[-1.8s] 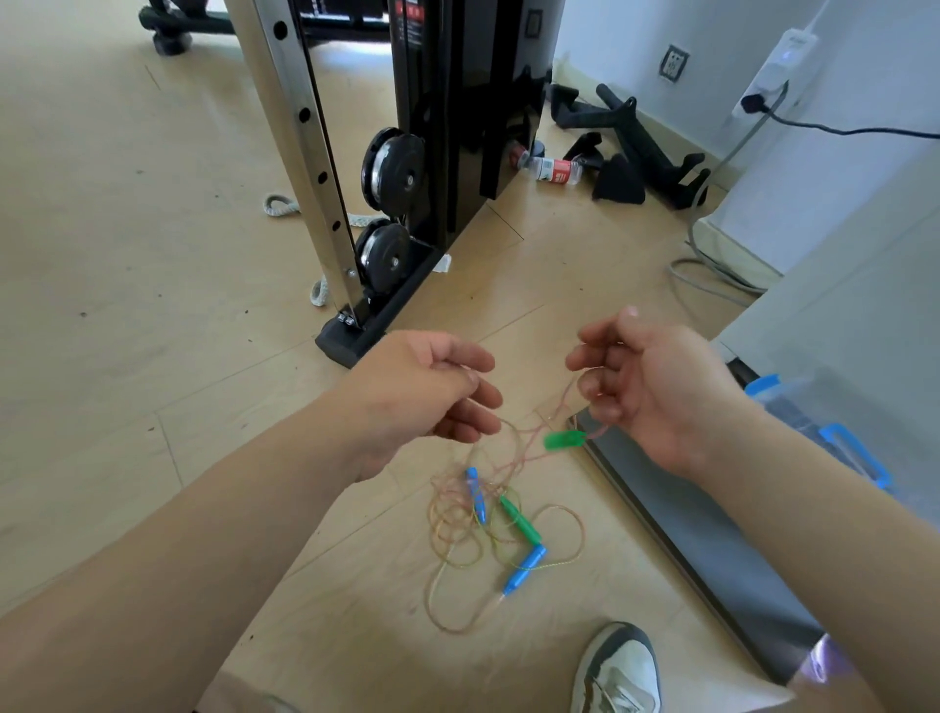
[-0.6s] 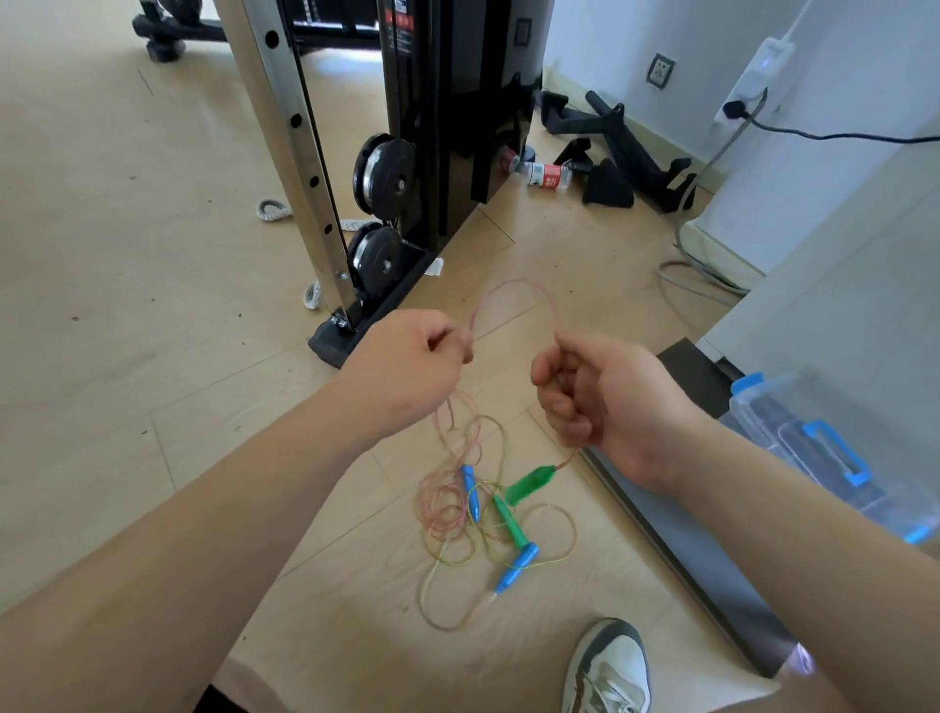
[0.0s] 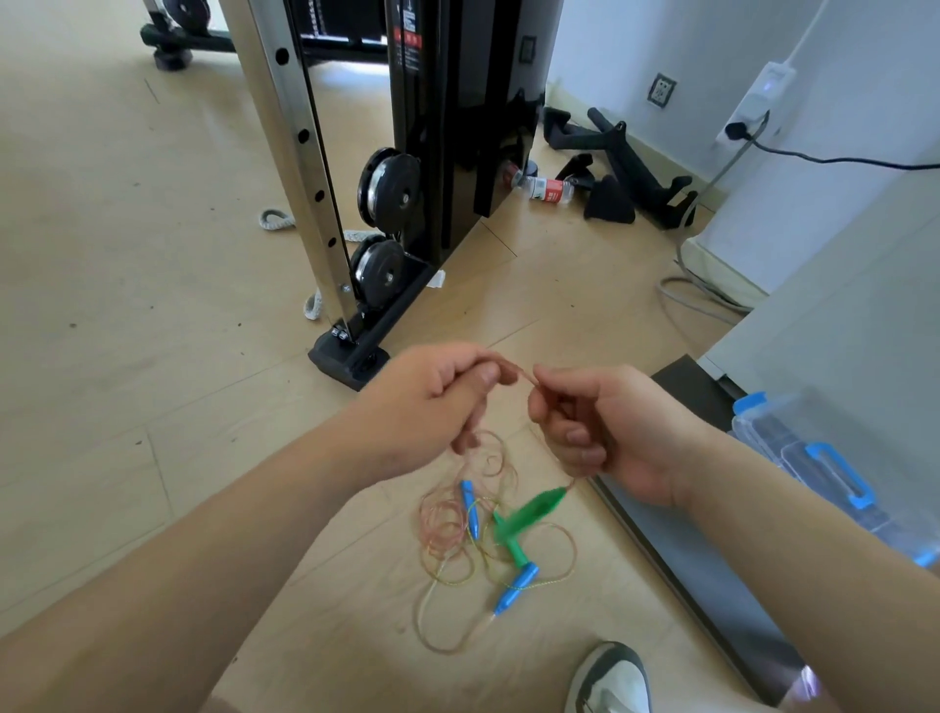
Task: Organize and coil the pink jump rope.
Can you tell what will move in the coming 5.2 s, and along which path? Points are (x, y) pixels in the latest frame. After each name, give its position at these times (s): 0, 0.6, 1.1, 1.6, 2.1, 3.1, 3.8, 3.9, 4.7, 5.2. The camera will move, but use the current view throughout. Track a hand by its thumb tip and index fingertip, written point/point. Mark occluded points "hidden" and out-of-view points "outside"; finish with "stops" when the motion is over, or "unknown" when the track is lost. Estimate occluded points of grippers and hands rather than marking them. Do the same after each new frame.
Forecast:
pink jump rope with green handles: (477, 468) (448, 496) (481, 473) (542, 485) (522, 450) (574, 410) (559, 413) (556, 396) (469, 472) (549, 404)
left hand: (484, 364)/(511, 379) (501, 376)/(504, 393) (499, 384)/(507, 410) (595, 317)/(593, 353) (534, 403)/(514, 438) (558, 426)/(539, 449) (550, 445)/(543, 452) (547, 401)/(545, 416) (529, 364)/(527, 385) (534, 454)/(544, 456)
right hand: (533, 377)/(539, 419) (540, 380)/(517, 397) (538, 341)/(518, 352) (574, 333)/(558, 350) (571, 297)/(547, 309) (563, 352)/(550, 360) (561, 341)/(552, 347) (557, 348)/(547, 366) (549, 348)/(528, 374) (574, 325)/(546, 332)

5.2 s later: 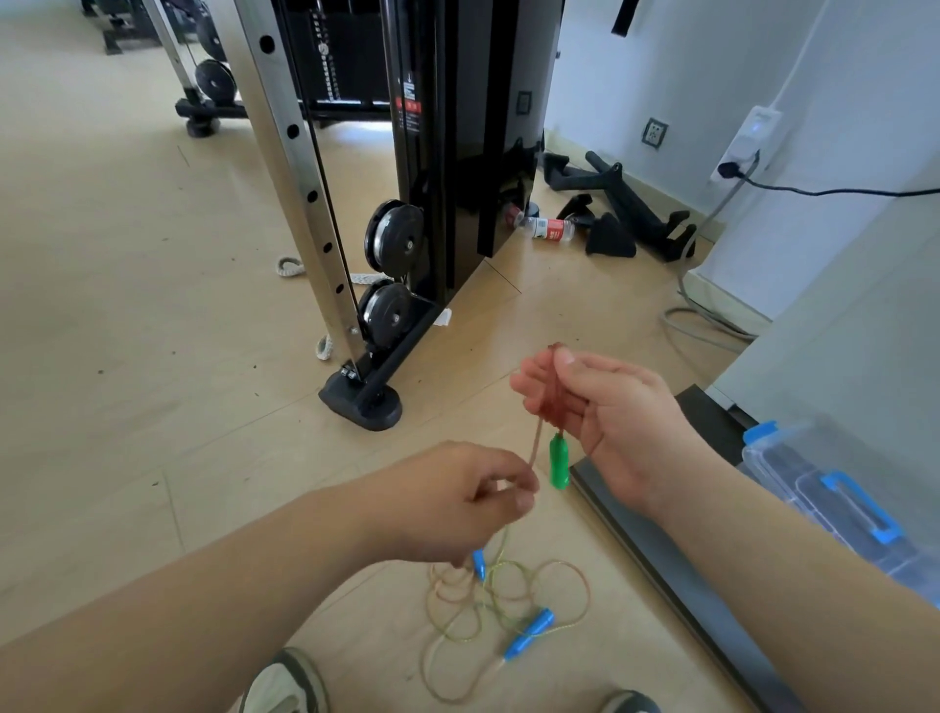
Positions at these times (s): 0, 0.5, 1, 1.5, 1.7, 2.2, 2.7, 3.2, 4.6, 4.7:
pink jump rope with green handles: (539, 438) (477, 465) (545, 438) (525, 430) (538, 424) (538, 424) (535, 446) (528, 408) (519, 397) (522, 404)
left hand: (524, 488)/(536, 490) (486, 393)/(485, 409) (522, 533)/(534, 530) (495, 463)/(492, 462) (508, 462)/(502, 462) (494, 431)/(494, 453) (433, 498)/(427, 501) (525, 434)/(522, 438) (450, 365)/(459, 387) (454, 382)/(461, 403)
right hand: (560, 361)/(535, 368) (519, 372)/(514, 428) (550, 357)/(528, 367) (594, 371)/(577, 407) (657, 373)/(628, 397) (659, 407)/(634, 413) (655, 383)/(642, 380) (612, 374)/(614, 392) (563, 409)/(560, 429) (559, 412)/(552, 432)

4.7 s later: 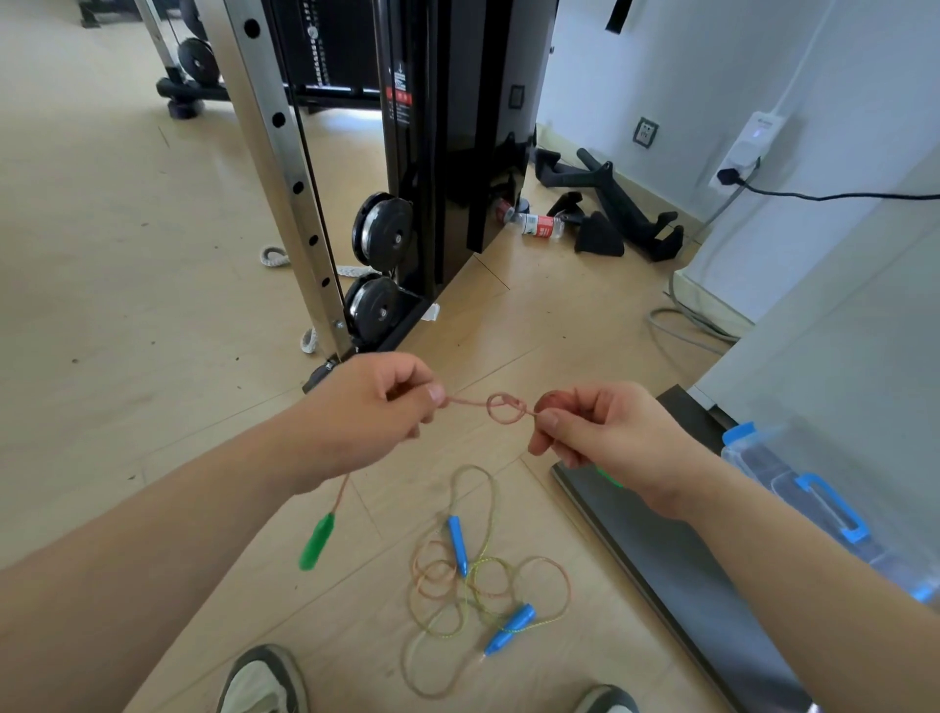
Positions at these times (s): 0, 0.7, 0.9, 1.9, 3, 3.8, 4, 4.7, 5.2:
pink jump rope with green handles: (507, 407) (504, 416) (510, 414) (521, 406) (501, 441) (490, 418) (482, 424) (509, 434) (511, 456)
left hand: (440, 384)/(447, 405) (494, 415)/(503, 421) (494, 423)/(493, 429) (491, 431)/(504, 424) (485, 414)/(478, 416) (458, 377)/(468, 333) (480, 413)/(484, 347) (454, 441)/(498, 397) (489, 425)/(502, 428)
right hand: (543, 416)/(536, 435) (525, 407)/(511, 422) (533, 401)/(522, 420) (551, 389)/(536, 402) (502, 442)/(506, 437) (516, 425)/(507, 426) (507, 436)/(497, 437) (526, 420)/(517, 424) (516, 435)/(514, 430)

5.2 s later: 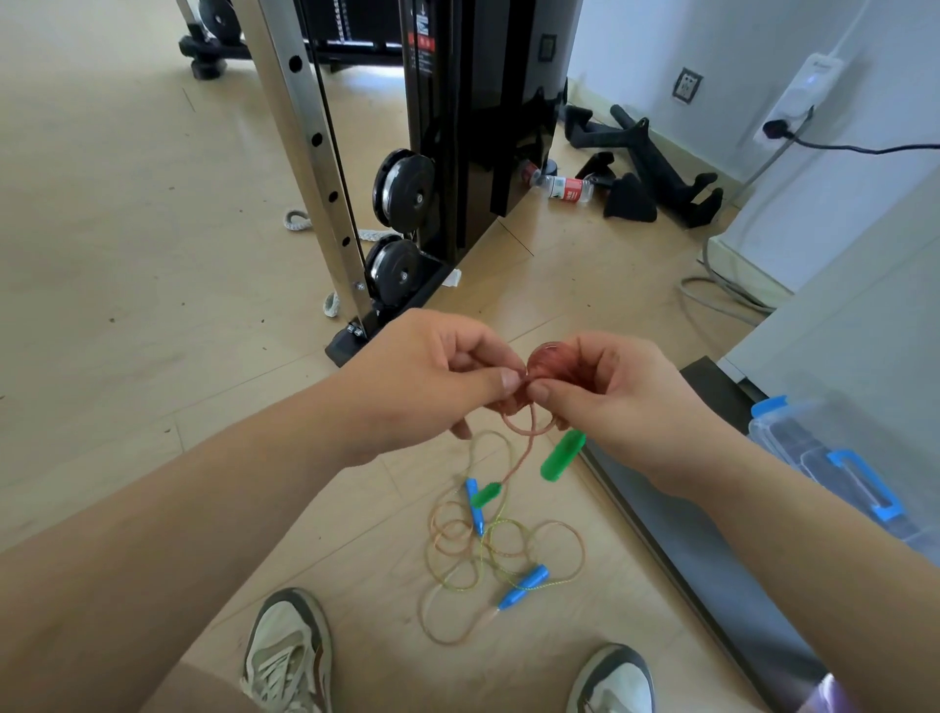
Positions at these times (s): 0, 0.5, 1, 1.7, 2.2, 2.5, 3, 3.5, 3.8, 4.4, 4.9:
pink jump rope with green handles: (529, 412) (514, 416) (520, 403) (535, 388) (546, 396) (525, 416) (521, 430) (520, 398) (521, 400) (518, 392) (519, 407)
left hand: (507, 380)/(520, 382) (493, 401)/(513, 389) (487, 357)/(501, 368) (452, 326)/(469, 319) (427, 327)/(441, 350) (475, 387)/(529, 345) (478, 408)/(517, 418) (456, 345)/(470, 353) (499, 372)/(475, 385) (491, 365)/(509, 393) (509, 404)/(502, 410)
right hand: (534, 391)/(532, 386) (552, 377)/(547, 380) (522, 412)/(522, 406) (548, 398)/(536, 416) (558, 415)/(547, 428) (526, 424)/(522, 440) (531, 429)/(521, 442) (545, 412)/(531, 428) (535, 405)/(539, 413) (532, 400)/(535, 392) (525, 414)/(538, 414)

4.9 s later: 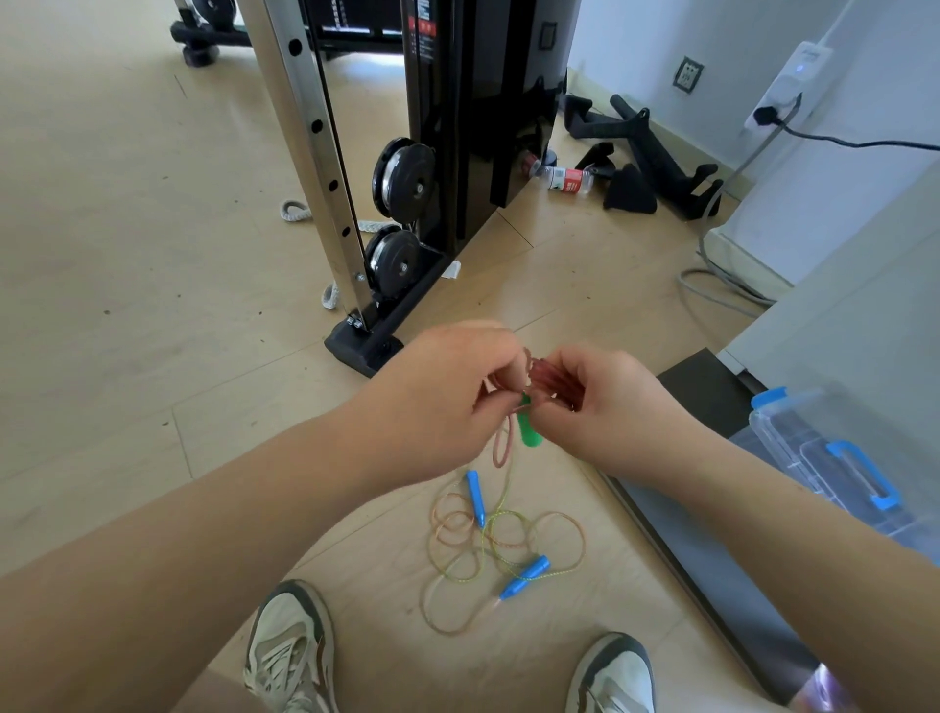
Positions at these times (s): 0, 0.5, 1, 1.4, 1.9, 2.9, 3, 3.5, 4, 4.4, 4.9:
left hand: (516, 394)/(510, 400) (503, 339)/(498, 339) (515, 394)/(497, 350) (510, 373)/(510, 370) (510, 342)/(500, 342) (516, 399)/(507, 379) (514, 398)/(503, 384) (387, 308)/(382, 303) (508, 421)/(508, 335) (455, 369)/(497, 323) (503, 365)/(510, 369)
right hand: (531, 404)/(545, 404) (513, 385)/(531, 402) (539, 375)/(534, 385) (530, 390)/(541, 393) (533, 363)/(534, 366) (523, 406)/(530, 397) (529, 407)/(527, 399) (559, 405)/(558, 403) (507, 405)/(498, 414) (531, 414)/(517, 423) (530, 392)/(509, 390)

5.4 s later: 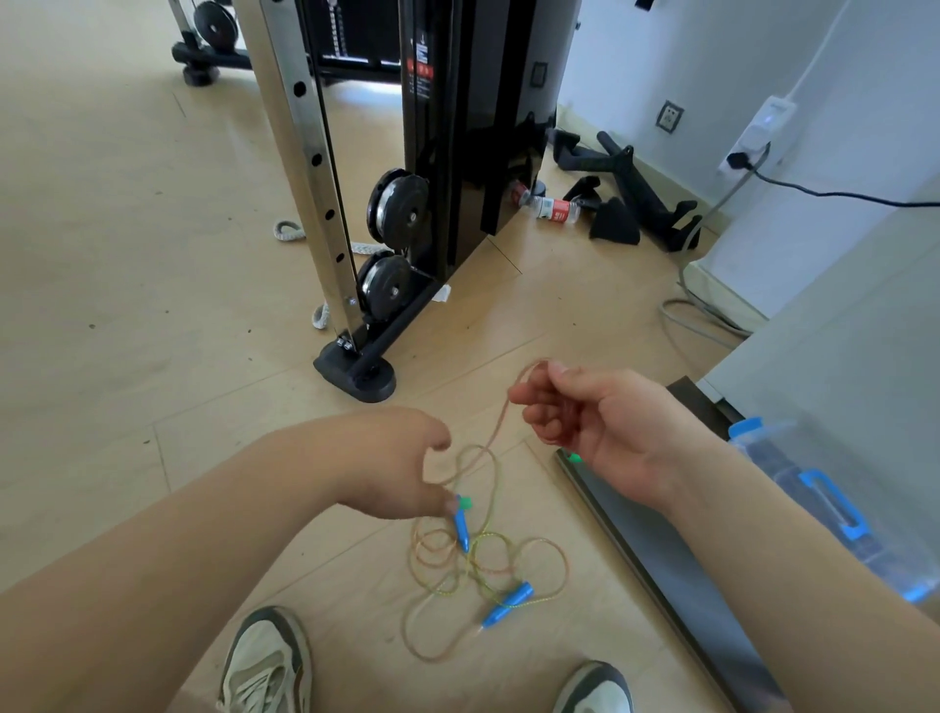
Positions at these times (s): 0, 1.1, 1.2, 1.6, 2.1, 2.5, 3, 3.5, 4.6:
pink jump rope with green handles: (511, 409) (490, 401) (493, 409) (543, 411) (509, 418) (533, 416) (504, 423) (502, 433) (511, 419)
left hand: (458, 502)/(444, 444) (498, 361)/(494, 384) (498, 359)/(475, 374) (538, 471)/(514, 492) (477, 377)/(472, 415) (533, 441)/(521, 460) (474, 389)/(488, 409) (485, 407)/(514, 392) (467, 420)/(477, 405)
right hand: (548, 378)/(531, 388) (518, 371)/(497, 400) (508, 385)/(498, 412) (548, 364)/(523, 373) (505, 382)/(488, 397) (518, 379)/(517, 395) (509, 382)/(496, 408) (513, 399)/(508, 422) (523, 391)/(515, 395)

